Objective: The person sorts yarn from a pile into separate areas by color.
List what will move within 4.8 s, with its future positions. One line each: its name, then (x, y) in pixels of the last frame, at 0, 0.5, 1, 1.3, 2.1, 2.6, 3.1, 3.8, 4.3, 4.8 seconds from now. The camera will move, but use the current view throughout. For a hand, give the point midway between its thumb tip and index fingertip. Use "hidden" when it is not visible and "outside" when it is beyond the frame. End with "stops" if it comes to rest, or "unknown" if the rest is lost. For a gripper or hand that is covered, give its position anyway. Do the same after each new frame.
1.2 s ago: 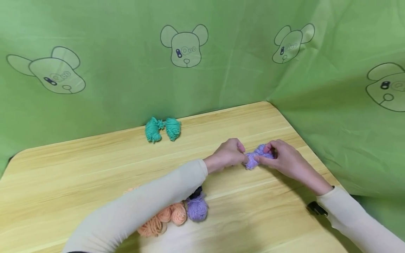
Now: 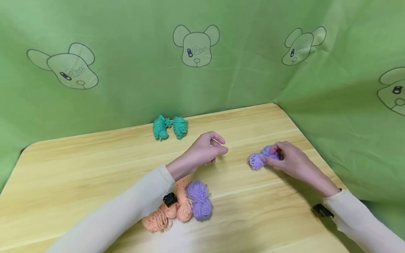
left hand: (235, 146) (219, 147) (205, 153) (197, 157) (174, 181) (169, 194) (168, 205) (167, 210) stops
right hand: (275, 157) (275, 157) (275, 157) (276, 156) (275, 155) (275, 155) (275, 153) (266, 156) (253, 163) (237, 174)

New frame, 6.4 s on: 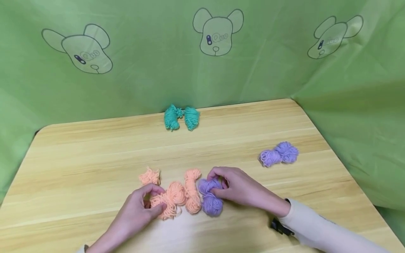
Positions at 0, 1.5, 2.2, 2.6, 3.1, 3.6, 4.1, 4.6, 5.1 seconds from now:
plump purple yarn bundle: (211, 196) (251, 178) (265, 172) (274, 170) (282, 168) stops
right hand: (220, 186) (270, 176) (288, 172) (296, 171) (304, 169) (307, 169) (309, 169) (311, 166) (311, 164)

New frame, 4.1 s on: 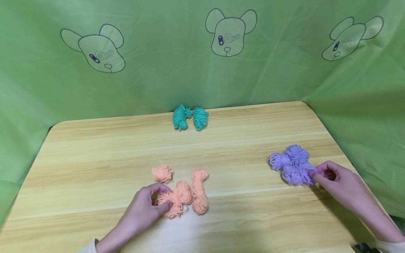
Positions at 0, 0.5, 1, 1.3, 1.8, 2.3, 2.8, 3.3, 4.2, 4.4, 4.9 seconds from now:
right hand: (320, 174) (323, 171) (323, 169) (324, 165) (318, 163) (300, 162) (280, 165) (258, 172) (215, 186) (210, 185) (206, 188)

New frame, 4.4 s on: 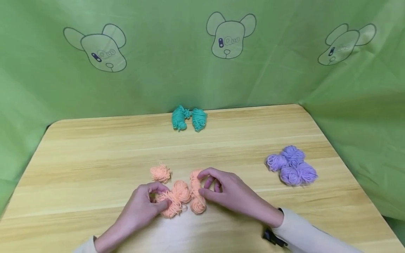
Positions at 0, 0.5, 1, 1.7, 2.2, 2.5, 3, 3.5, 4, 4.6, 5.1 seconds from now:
bow-shaped peach yarn bundle: (175, 198) (171, 198) (162, 198) (145, 196) (125, 193) (110, 189) (87, 190) (76, 194) (70, 196) stops
long slim peach yarn bundle: (197, 192) (196, 192) (196, 191) (197, 192) (197, 192) (197, 192) (197, 191) (197, 191) (198, 191) (195, 187) (179, 186)
left hand: (181, 198) (177, 198) (168, 198) (151, 195) (132, 191) (118, 188) (98, 189) (86, 192) (77, 193) stops
right hand: (208, 185) (205, 188) (206, 189) (208, 190) (210, 191) (210, 190) (210, 190) (211, 191) (213, 191) (209, 185) (193, 185)

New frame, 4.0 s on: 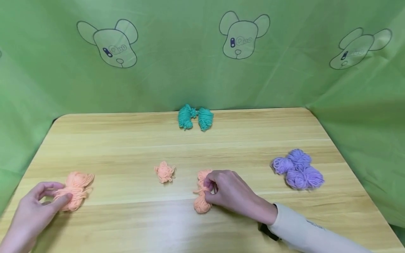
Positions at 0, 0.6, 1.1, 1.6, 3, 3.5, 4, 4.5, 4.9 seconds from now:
long slim peach yarn bundle: (202, 191) (200, 187) (185, 185) (156, 188) (96, 196) (93, 195) (91, 193) (90, 192) (92, 189)
left hand: (82, 188) (84, 188) (84, 189) (84, 189) (85, 188) (87, 189) stops
right hand: (218, 191) (215, 185) (199, 185) (171, 189) (115, 193) (112, 193) (106, 190) (107, 187) (118, 182)

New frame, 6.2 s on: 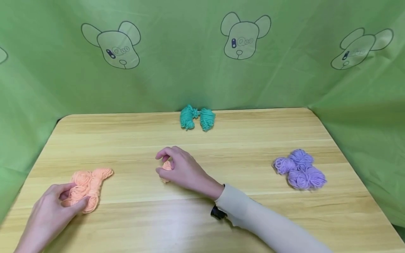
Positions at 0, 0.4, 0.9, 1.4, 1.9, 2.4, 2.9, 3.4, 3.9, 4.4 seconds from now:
small peach yarn ball: (166, 168) (168, 169) (171, 170) (172, 172) (173, 173) (168, 173) (154, 173) (142, 170) (127, 174) (113, 180)
right hand: (168, 164) (173, 171) (178, 171) (181, 172) (182, 173) (179, 171) (165, 172) (154, 169) (140, 174) (125, 181)

